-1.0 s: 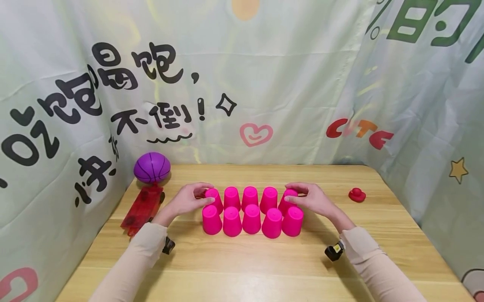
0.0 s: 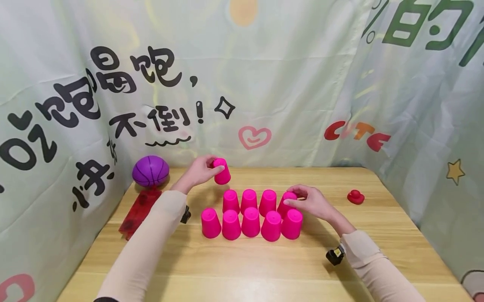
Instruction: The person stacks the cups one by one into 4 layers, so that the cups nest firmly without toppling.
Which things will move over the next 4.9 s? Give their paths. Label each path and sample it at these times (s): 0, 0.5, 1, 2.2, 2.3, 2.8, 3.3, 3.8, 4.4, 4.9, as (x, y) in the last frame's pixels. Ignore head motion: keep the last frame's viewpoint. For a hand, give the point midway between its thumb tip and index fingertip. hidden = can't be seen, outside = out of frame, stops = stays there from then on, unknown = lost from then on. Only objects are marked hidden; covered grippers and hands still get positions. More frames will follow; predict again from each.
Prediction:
pink plastic cup: (221, 171) (234, 165) (236, 170) stops
pink plastic cup: (287, 202) (287, 202) (287, 202) (288, 193) (285, 188) (268, 172) (258, 170) (253, 172) stops
left hand: (226, 165) (240, 159) (241, 164) (239, 160) (235, 159) (224, 176) (215, 197) (211, 210) (212, 214) (213, 217)
right hand: (291, 199) (291, 197) (292, 199) (292, 186) (289, 182) (271, 165) (261, 162) (254, 165) stops

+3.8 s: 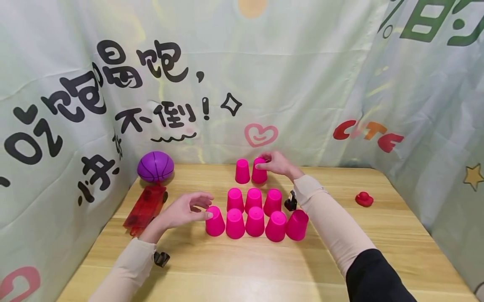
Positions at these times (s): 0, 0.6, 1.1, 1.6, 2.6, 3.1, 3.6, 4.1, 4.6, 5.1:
pink plastic cup: (215, 221) (215, 221) (215, 221) (213, 219) (219, 177) (224, 173) stops
left hand: (216, 208) (217, 213) (218, 216) (216, 214) (223, 170) (229, 166) (231, 166) (231, 167) (229, 165) (223, 163)
right hand: (260, 164) (260, 166) (261, 165) (264, 159) (294, 196) (302, 215) (301, 222) (301, 224) (302, 225) (303, 216)

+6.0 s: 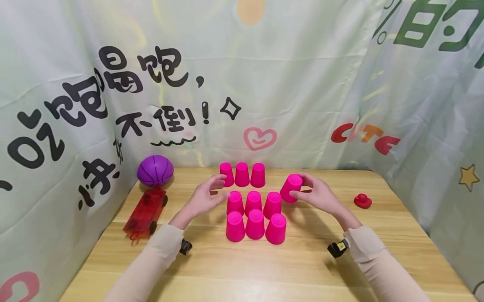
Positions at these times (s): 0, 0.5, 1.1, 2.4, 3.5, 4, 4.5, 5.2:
pink plastic cup: (291, 189) (281, 180) (276, 177) stops
pink plastic cup: (235, 201) (235, 201) (235, 201) (235, 201) (233, 200) (231, 193) (230, 176) (230, 159)
left hand: (232, 186) (235, 197) (238, 200) (240, 200) (238, 197) (237, 187) (237, 169) (235, 153)
right hand: (295, 185) (286, 176) (280, 172) (278, 173) (283, 169) (282, 184) (279, 197) (276, 201)

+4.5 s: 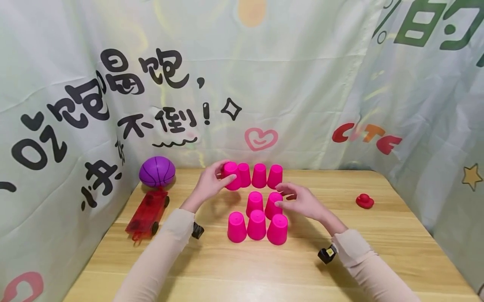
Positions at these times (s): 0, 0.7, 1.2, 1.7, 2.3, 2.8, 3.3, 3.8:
pink plastic cup: (231, 176) (231, 159) (232, 157) stops
pink plastic cup: (274, 204) (274, 203) (274, 204) (274, 204) (274, 199) (275, 177) (273, 164) (271, 159)
left hand: (238, 170) (236, 154) (237, 151) (238, 150) (237, 150) (231, 148) (230, 161) (232, 180)
right hand: (280, 197) (277, 202) (277, 203) (277, 203) (278, 195) (279, 172) (277, 159) (275, 153)

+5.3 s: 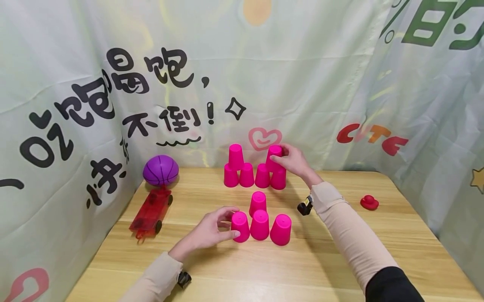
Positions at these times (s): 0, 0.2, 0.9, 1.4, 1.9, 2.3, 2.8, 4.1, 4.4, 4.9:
pink plastic cup: (240, 226) (240, 226) (236, 215) (244, 189) (249, 170) (253, 162) (254, 160) stops
pink plastic cup: (281, 230) (281, 230) (281, 230) (281, 230) (281, 230) (281, 230) (281, 230) (282, 230) (281, 230) (284, 211)
left hand: (244, 224) (245, 225) (242, 212) (249, 185) (255, 165) (260, 158) (259, 155) (261, 149) (261, 144) (253, 170)
right hand: (277, 152) (280, 148) (285, 156) (284, 175) (285, 198) (285, 214) (284, 223) (285, 226) (285, 227) (288, 209)

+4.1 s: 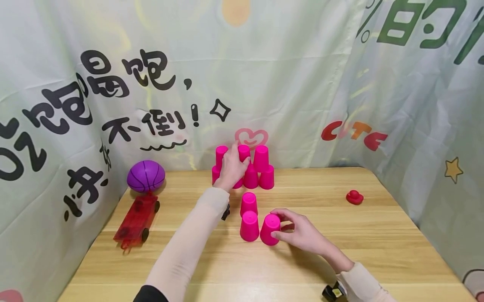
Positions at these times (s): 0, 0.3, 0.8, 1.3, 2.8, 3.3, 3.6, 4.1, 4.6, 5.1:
pink plastic cup: (271, 230) (270, 230) (272, 211) (267, 184) (255, 138) stops
pink plastic cup: (250, 226) (250, 226) (250, 226) (250, 226) (249, 226) (249, 226) (249, 226) (249, 226) (237, 213) (228, 183)
left hand: (248, 149) (247, 145) (240, 171) (241, 197) (252, 222) (254, 224) (255, 224) (255, 224) (244, 210) (233, 180)
right hand: (274, 226) (273, 227) (276, 208) (271, 180) (258, 134) (256, 133) (256, 132) (257, 132) (264, 139) (265, 166)

